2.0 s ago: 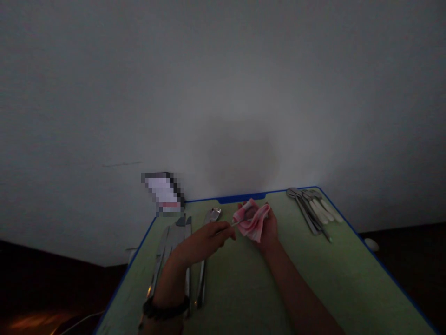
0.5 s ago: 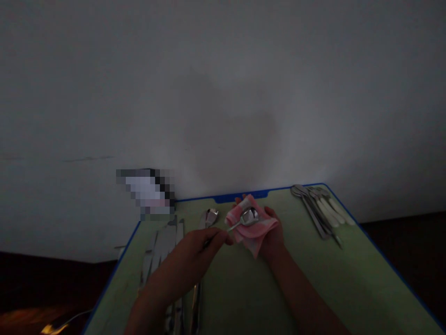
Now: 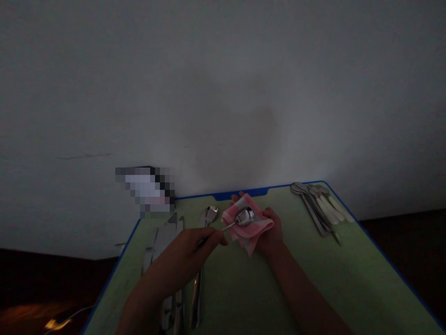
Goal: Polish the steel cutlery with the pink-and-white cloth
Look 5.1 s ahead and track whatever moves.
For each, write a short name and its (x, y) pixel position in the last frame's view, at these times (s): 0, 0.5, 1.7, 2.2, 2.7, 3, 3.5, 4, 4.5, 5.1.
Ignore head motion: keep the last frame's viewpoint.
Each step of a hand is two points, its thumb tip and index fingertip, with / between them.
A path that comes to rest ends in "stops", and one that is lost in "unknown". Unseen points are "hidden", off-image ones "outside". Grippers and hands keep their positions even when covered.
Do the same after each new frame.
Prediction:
steel spoon: (228, 227) (228, 227) (228, 218) (232, 223) (232, 223) (228, 223) (226, 233) (227, 236) (228, 234) (235, 238)
left hand: (223, 235)/(227, 247) (223, 235)/(225, 246) (209, 227)/(208, 218) (215, 236)/(216, 227) (212, 238)/(215, 235) (204, 236)/(205, 234) (216, 246)/(215, 248) (220, 254)/(224, 242) (219, 248)/(224, 242) (232, 250)/(224, 269)
right hand: (262, 210)/(246, 199) (263, 208)/(245, 199) (266, 203)/(249, 196) (265, 203)/(251, 197) (269, 200)/(249, 196) (266, 200)/(246, 198) (258, 202)/(241, 201) stops

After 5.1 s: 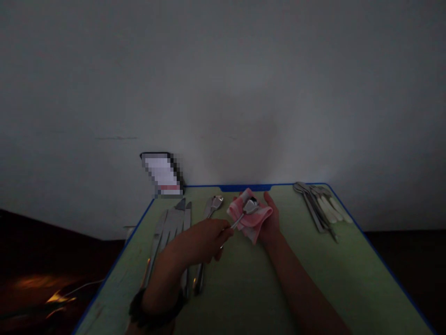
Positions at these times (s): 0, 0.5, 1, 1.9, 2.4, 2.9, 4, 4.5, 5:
steel spoon: (238, 221) (238, 221) (239, 222) (236, 221) (234, 219) (234, 218) (242, 216) (235, 202) (232, 207)
left hand: (235, 230)/(226, 246) (235, 232)/(227, 243) (239, 236)/(231, 250) (232, 230)/(226, 252) (230, 227)/(225, 242) (230, 227)/(225, 243) (230, 215)/(225, 235) (226, 205)/(224, 214) (226, 213)/(221, 221)
right hand: (264, 193)/(246, 194) (266, 193)/(247, 194) (263, 194)/(249, 191) (267, 194)/(254, 193) (258, 194)/(248, 190) (254, 194)/(244, 192) (259, 195)/(256, 197) (262, 196)/(250, 193) (255, 197)/(248, 199)

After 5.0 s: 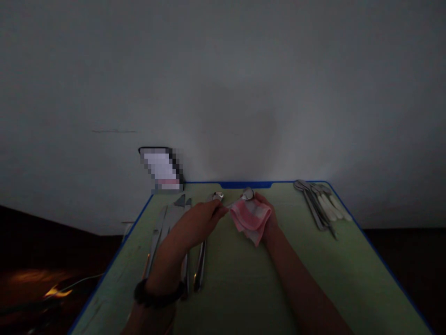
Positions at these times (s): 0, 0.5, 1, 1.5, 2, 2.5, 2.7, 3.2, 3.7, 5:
steel spoon: (233, 203) (232, 203) (235, 206) (233, 207) (229, 198) (232, 198) (231, 202) (229, 203) (228, 208) (230, 212)
pink-and-white cloth: (250, 219) (247, 220) (248, 220) (245, 220) (245, 220) (241, 201) (241, 198) (238, 198) (235, 205) (239, 209)
left hand: (226, 210)/(222, 217) (221, 210)/(221, 214) (224, 214)/(222, 222) (224, 216)/(224, 226) (219, 204)/(221, 209) (222, 204)/(224, 212) (218, 207)/(220, 215) (218, 210)/(220, 217) (219, 214)/(221, 223) (221, 216)/(221, 226)
right hand: (255, 194)/(248, 196) (251, 194)/(244, 199) (254, 193)/(247, 199) (253, 193)/(243, 201) (248, 203)/(245, 198) (248, 197)/(242, 194) (252, 191)/(241, 191) (258, 189)/(243, 193) (246, 197)/(241, 201) (247, 194)/(241, 198)

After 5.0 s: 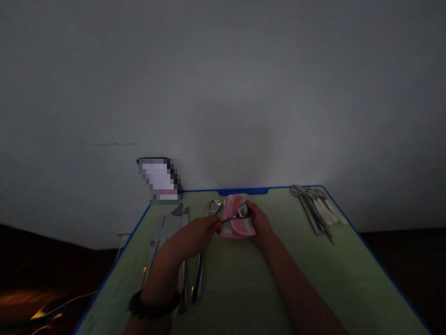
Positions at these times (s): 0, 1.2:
steel spoon: (228, 220) (225, 207)
pink-and-white cloth: (237, 217) (237, 200)
left hand: (219, 224)/(219, 234) (218, 216)/(219, 224)
right hand: (245, 201)/(238, 205) (247, 204)/(246, 197)

